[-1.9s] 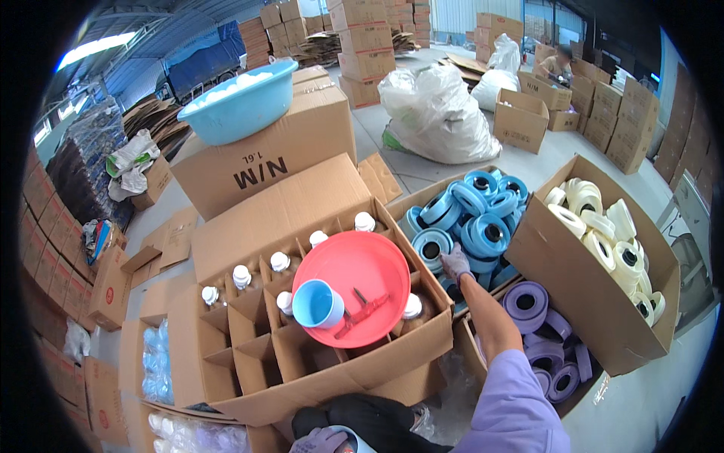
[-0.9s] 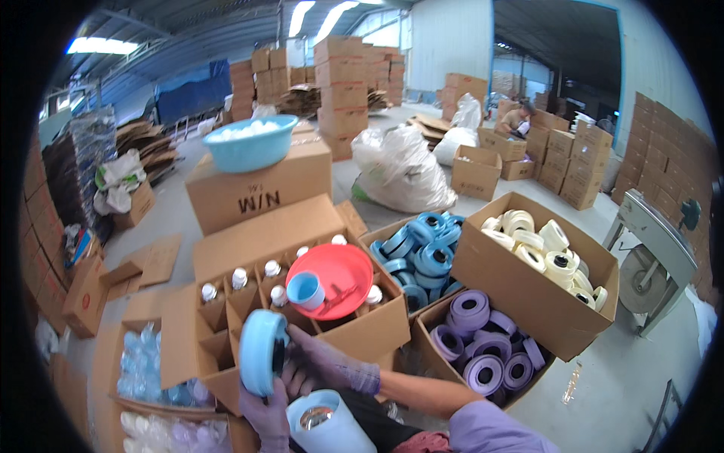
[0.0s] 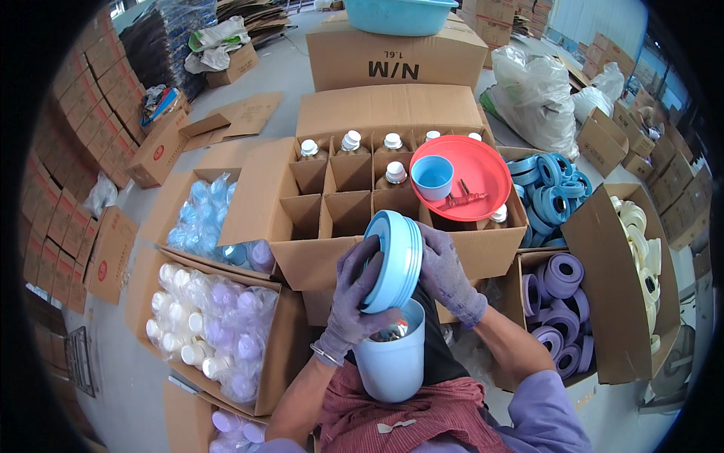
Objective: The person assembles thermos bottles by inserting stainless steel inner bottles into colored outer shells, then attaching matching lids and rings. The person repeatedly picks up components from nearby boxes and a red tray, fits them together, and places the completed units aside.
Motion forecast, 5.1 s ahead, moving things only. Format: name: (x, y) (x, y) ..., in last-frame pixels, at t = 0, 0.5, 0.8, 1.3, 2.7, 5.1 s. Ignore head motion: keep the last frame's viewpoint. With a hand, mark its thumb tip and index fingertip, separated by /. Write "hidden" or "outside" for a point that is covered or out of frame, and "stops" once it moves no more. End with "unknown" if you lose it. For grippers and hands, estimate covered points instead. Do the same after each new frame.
blue thermos base ring: (393, 263) (402, 279) (378, 307) (390, 323) (478, 324) (281, 143)
blue thermos body: (390, 356) (390, 356) (390, 356) (390, 362) (422, 346) (341, 175)
blue cup lid: (432, 178) (432, 178) (432, 178) (432, 178) (432, 178) (418, 234)
left hand: (398, 306)/(379, 248) (396, 331)/(411, 290) (362, 346)/(381, 303) (394, 359)/(394, 320) (386, 333)/(395, 319) (365, 232)/(353, 211)
right hand: (400, 239)/(390, 228) (401, 266)/(380, 264) (411, 272)/(402, 274) (392, 293)/(372, 292) (484, 306)/(479, 281) (405, 248)/(430, 208)

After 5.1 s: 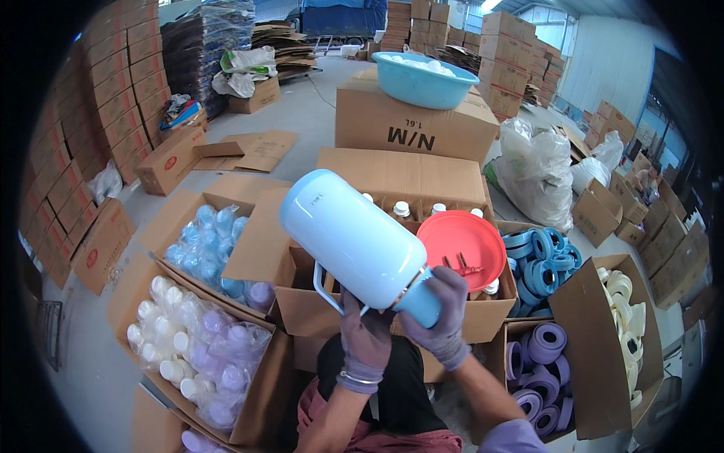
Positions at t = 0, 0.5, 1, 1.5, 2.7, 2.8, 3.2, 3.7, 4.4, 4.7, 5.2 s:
blue thermos base ring: (303, 199) (419, 412) hidden hidden hidden hidden hidden hidden hidden hidden hidden
blue thermos body: (356, 241) (399, 364) (363, 407) (363, 407) (363, 407) (363, 407) (363, 407) (363, 407) outside outside outside
blue cup lid: (420, 302) (382, 335) (352, 359) (352, 359) (352, 359) (352, 359) (352, 359) (352, 359) outside outside outside
clear plastic bag: hidden hidden hidden hidden (247, 222) (268, 238) (320, 286) (353, 360) outside outside outside
cardboard box flap: (259, 238) (259, 238) (259, 239) (287, 249) (264, 237) stops
left hand: (368, 293)/(358, 272) (355, 328)/(358, 304) (259, 298)/(260, 282) (264, 243)/(253, 244) (312, 296)/(274, 257) (297, 291)/(283, 278) (289, 333)/(299, 323) (317, 434)/(324, 432) outside outside outside
right hand: (402, 312)/(430, 279) (395, 285)/(374, 300) (287, 276)/(280, 265) (274, 283)/(280, 280) (307, 256)/(317, 261) (324, 271)/(337, 275) (383, 303)/(383, 294) (403, 418)/(402, 410) outside/(265, 450) outside outside/(286, 450)

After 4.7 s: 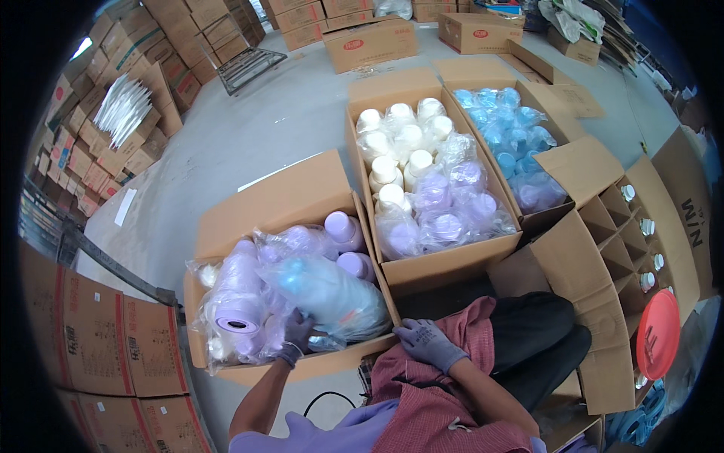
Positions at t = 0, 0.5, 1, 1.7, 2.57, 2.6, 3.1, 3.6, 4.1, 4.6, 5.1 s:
blue thermos body: (337, 301) (361, 310) (361, 310) hidden hidden hidden hidden hidden hidden hidden hidden
blue cup lid: (292, 279) (325, 319) (325, 319) hidden hidden hidden hidden hidden hidden hidden hidden
clear plastic bag: (326, 297) (355, 312) (355, 312) hidden hidden hidden hidden hidden hidden hidden hidden
purple thermos shell: (361, 274) (361, 274) (371, 243) (526, 361) (526, 350) (526, 350) (526, 350) (526, 350) (486, 348) (534, 306) (556, 299)
purple cup lid: (351, 265) (351, 265) (313, 219) (660, 316) (657, 334) stops
silver inner bottle: (644, 230) (644, 230) (644, 230) (644, 230) (632, 238) (632, 237) (652, 226) (643, 256) (608, 292) (569, 323) (584, 310)
left hand: (314, 321)/(312, 307) (352, 273)/(346, 273) (324, 255)/(311, 196) (645, 327)/(668, 287) (609, 253)/(611, 244) (609, 252)/(611, 243) (611, 239)/(614, 230) (612, 184)/(618, 200) (481, 313)/(491, 294) (507, 311)/(518, 293) (534, 306)/(541, 291)
right hand: (404, 341)/(398, 326) (417, 337)/(415, 316) (450, 295)/(458, 267) (575, 344)/(568, 338) (625, 233)/(631, 224) (625, 233)/(630, 224) (655, 210)/(657, 200) (640, 326)/(666, 306) (510, 419)/(541, 383) (579, 337)/(622, 299) (603, 317)/(644, 288)

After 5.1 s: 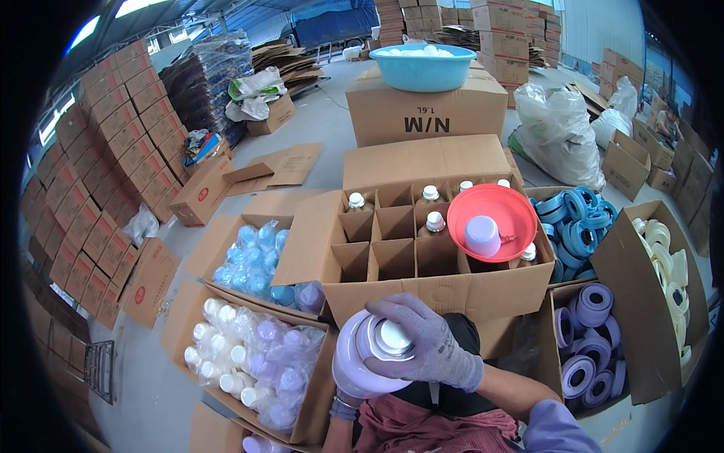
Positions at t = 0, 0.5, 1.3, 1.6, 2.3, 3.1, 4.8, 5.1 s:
purple thermos shell: (371, 356) (376, 350) (423, 391) (418, 387) (418, 387) (420, 399) (441, 384) (438, 377)
silver inner bottle: (391, 337) (438, 334) (419, 357) (413, 364) (413, 364) hidden hidden hidden
purple thermos base ring: hidden hidden (592, 308) (582, 263) (387, 274) (406, 356) (497, 357) (494, 345)
left hand: (382, 361)/(376, 345) (362, 351)/(358, 340) (419, 362)/(402, 358) (436, 313)/(433, 294) (390, 297)/(381, 281) (400, 389)/(406, 352) (413, 368)/(419, 354) (412, 360)/(418, 352)
right hand: (372, 360)/(372, 305) (420, 357)/(432, 308) (578, 316)/(584, 298) (596, 274)/(596, 256) (411, 294)/(407, 256) (418, 336)/(408, 332) (487, 339)/(483, 313) (491, 325)/(483, 307)

